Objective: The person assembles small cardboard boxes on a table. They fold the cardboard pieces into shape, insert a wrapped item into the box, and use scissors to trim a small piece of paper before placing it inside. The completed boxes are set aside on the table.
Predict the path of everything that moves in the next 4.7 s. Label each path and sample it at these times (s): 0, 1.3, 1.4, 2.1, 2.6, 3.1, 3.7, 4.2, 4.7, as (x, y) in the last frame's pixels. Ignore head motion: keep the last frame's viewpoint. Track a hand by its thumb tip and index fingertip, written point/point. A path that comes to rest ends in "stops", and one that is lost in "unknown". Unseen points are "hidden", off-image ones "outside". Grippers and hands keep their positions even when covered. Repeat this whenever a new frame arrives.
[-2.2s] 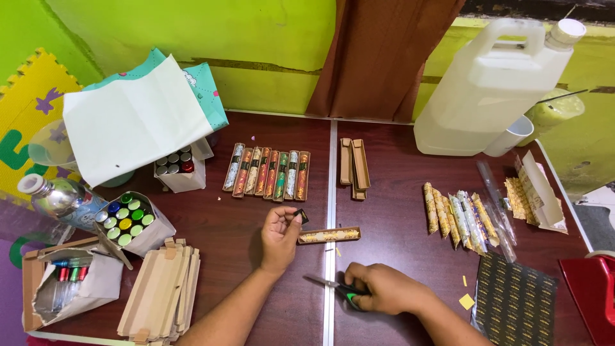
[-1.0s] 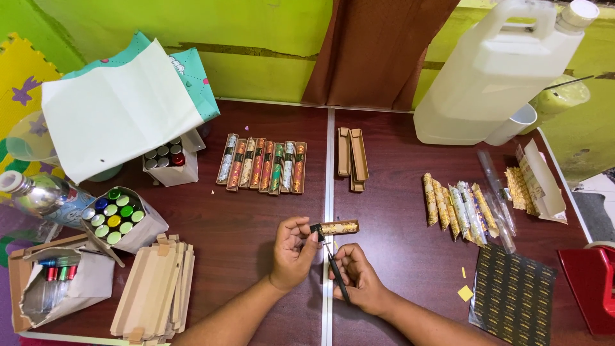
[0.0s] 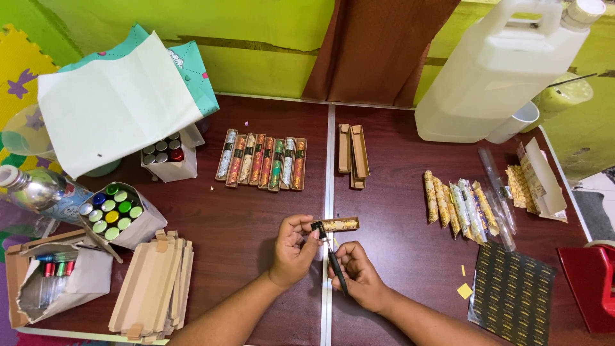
small black paper label: (318, 229) (317, 227) (317, 227) (315, 225) (311, 218) (314, 218) (323, 229) stops
left hand: (316, 235)/(311, 220) (316, 233)/(311, 219) (317, 233)/(311, 219) (316, 232)/(312, 213) (311, 223)/(305, 201) (313, 223)/(310, 215) (322, 235)/(318, 226) stops
right hand: (331, 281)/(338, 260) (332, 272)/(336, 265) (330, 273)/(337, 265) (335, 267)/(340, 261) (332, 278)/(341, 265) (333, 283)/(335, 254) (331, 282)/(334, 254) (331, 279)/(334, 252) (331, 275)/(335, 252)

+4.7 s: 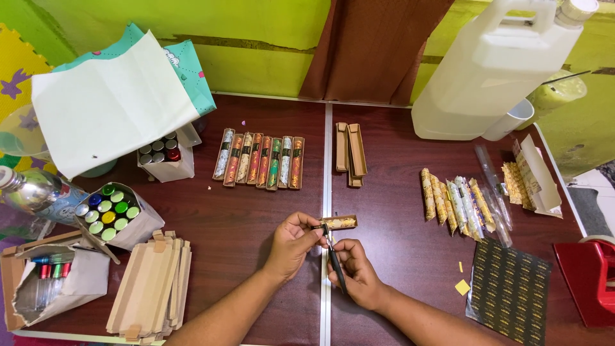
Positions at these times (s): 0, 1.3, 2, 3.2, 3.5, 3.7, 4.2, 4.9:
green-handled scissors: (334, 259) (336, 256) (338, 256) (334, 257) (334, 256) (334, 256) (333, 253) (313, 275)
small black paper label: (322, 228) (319, 222) (315, 219) (322, 226) (322, 227) (322, 227) (320, 224) (298, 205)
left hand: (323, 233)/(318, 225) (317, 227)/(312, 214) (313, 223)/(306, 211) (322, 233)/(317, 225) (323, 232)/(316, 225) (322, 232)/(315, 225) (321, 230)/(315, 223) (295, 208)/(288, 205)
right hand: (330, 275)/(334, 251) (333, 268)/(340, 250) (334, 275)/(335, 248) (330, 273)/(333, 248) (330, 271)/(333, 249) (330, 270)/(333, 249) (331, 267)/(334, 246) (323, 289)/(316, 269)

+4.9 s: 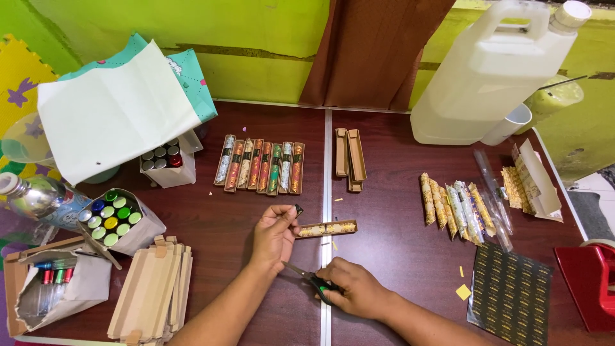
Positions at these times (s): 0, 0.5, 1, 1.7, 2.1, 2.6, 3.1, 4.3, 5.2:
small black paper label: (298, 210) (291, 206) (304, 215) hidden hidden hidden hidden (325, 221) (318, 226)
left hand: (295, 213)/(288, 210) (296, 214)/(292, 202) (306, 220)/(304, 211) (314, 229)/(320, 224) (314, 230)/(320, 225) (315, 231)/(320, 227) (316, 231)/(321, 229) (316, 229)/(318, 220) (313, 242)/(316, 219)
right hand: (323, 293)/(316, 274) (325, 295)/(320, 282) (327, 292)/(319, 283) (328, 238)/(327, 223) (327, 234)/(327, 224) (340, 212)/(337, 203) (326, 215)/(329, 217) (333, 221)/(332, 220) (324, 227)/(324, 228)

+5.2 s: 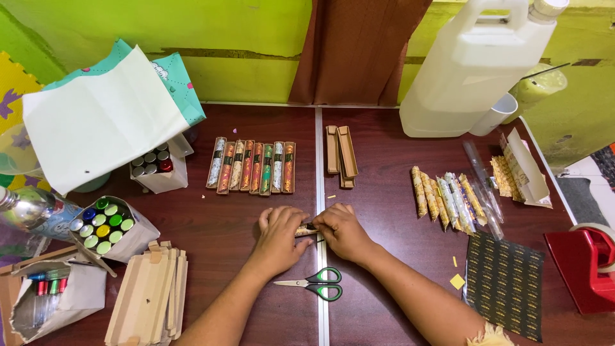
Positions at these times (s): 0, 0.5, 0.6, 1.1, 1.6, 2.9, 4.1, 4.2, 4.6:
left hand: (307, 241)/(308, 219) (304, 238)/(307, 220) (304, 239)/(307, 220) (304, 238)/(306, 226) (305, 238)/(306, 233) stops

